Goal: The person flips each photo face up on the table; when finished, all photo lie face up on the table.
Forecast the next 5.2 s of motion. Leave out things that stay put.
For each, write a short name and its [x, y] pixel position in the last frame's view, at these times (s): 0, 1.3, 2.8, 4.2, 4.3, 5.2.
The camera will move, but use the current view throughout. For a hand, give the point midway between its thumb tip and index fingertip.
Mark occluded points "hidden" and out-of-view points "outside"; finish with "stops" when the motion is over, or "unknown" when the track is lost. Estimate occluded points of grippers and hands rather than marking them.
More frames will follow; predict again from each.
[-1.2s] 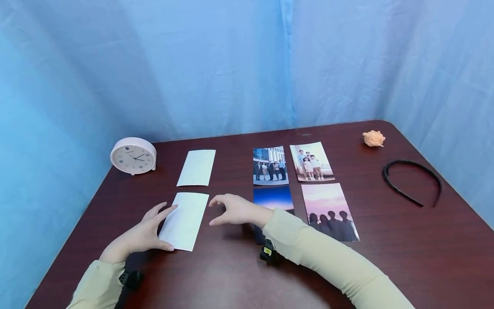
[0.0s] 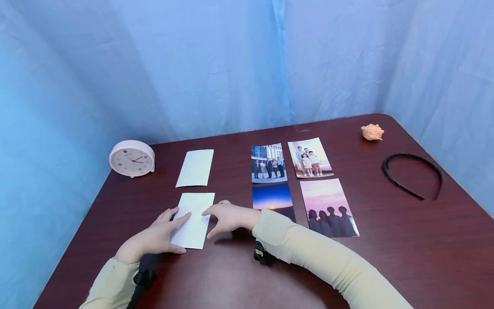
steak photo with white back: [192, 221] [190, 205] [202, 177] [202, 179] [201, 183] [207, 202]
left hand: [193, 230] [185, 206] [178, 190] [180, 189] [177, 189] [186, 185]
right hand: [209, 224] [204, 209] [232, 177] [241, 166] [244, 164] [225, 192]

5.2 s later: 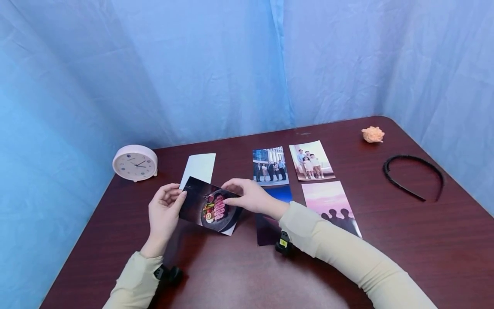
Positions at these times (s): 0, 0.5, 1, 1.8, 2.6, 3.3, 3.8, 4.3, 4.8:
steak photo with white back: [209, 205] [214, 211] [213, 198] [220, 177] [218, 184] [220, 196] [224, 202] [227, 207] [228, 211]
left hand: [189, 188] [192, 188] [188, 185] [203, 186] [204, 188] [207, 195] [211, 199] [216, 205] [217, 209]
right hand: [227, 195] [230, 202] [231, 193] [237, 178] [237, 180] [240, 175] [243, 180] [246, 184] [247, 187]

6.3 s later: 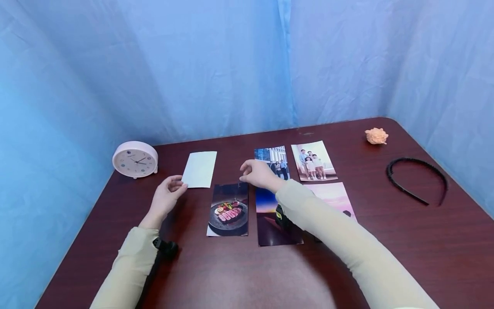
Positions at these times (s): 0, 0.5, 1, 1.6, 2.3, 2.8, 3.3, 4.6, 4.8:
ramen photo with white back: [199, 169] [199, 169] [202, 169] [216, 169] [216, 167] [218, 167] [220, 161] [216, 156] [220, 151]
left hand: [190, 181] [193, 172] [204, 172] [215, 173] [215, 174] [217, 174] [216, 172] [203, 152] [203, 156]
right hand: [244, 175] [240, 170] [238, 171] [233, 174] [230, 177] [229, 176] [230, 174] [238, 156] [241, 154]

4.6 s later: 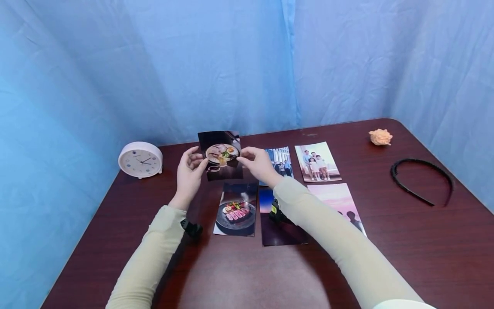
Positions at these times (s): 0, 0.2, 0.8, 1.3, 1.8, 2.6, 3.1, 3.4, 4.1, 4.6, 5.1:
ramen photo with white back: [222, 155] [225, 151] [232, 140] [230, 140] [227, 144] [221, 159] [226, 180] [228, 181] [229, 175] [232, 163] [236, 155]
left hand: [207, 153] [208, 156] [215, 162] [218, 163] [214, 163] [201, 167] [203, 166] [207, 165] [203, 155] [208, 160] [224, 166]
right hand: [242, 156] [245, 154] [250, 150] [247, 152] [250, 153] [265, 145] [247, 158] [245, 174] [249, 172] [253, 164] [256, 161]

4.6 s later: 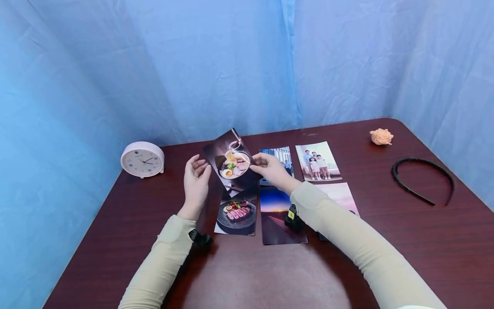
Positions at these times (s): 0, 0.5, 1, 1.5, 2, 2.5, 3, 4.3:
ramen photo with white back: [233, 163] [236, 155] [235, 153] [233, 153] [235, 153] [238, 156] [238, 160] [239, 167]
left hand: [209, 160] [224, 166] [227, 169] [225, 168] [226, 167] [227, 168] [227, 171] [228, 178]
right hand: [253, 164] [256, 160] [254, 160] [254, 161] [254, 161] [257, 163] [256, 169] [257, 175]

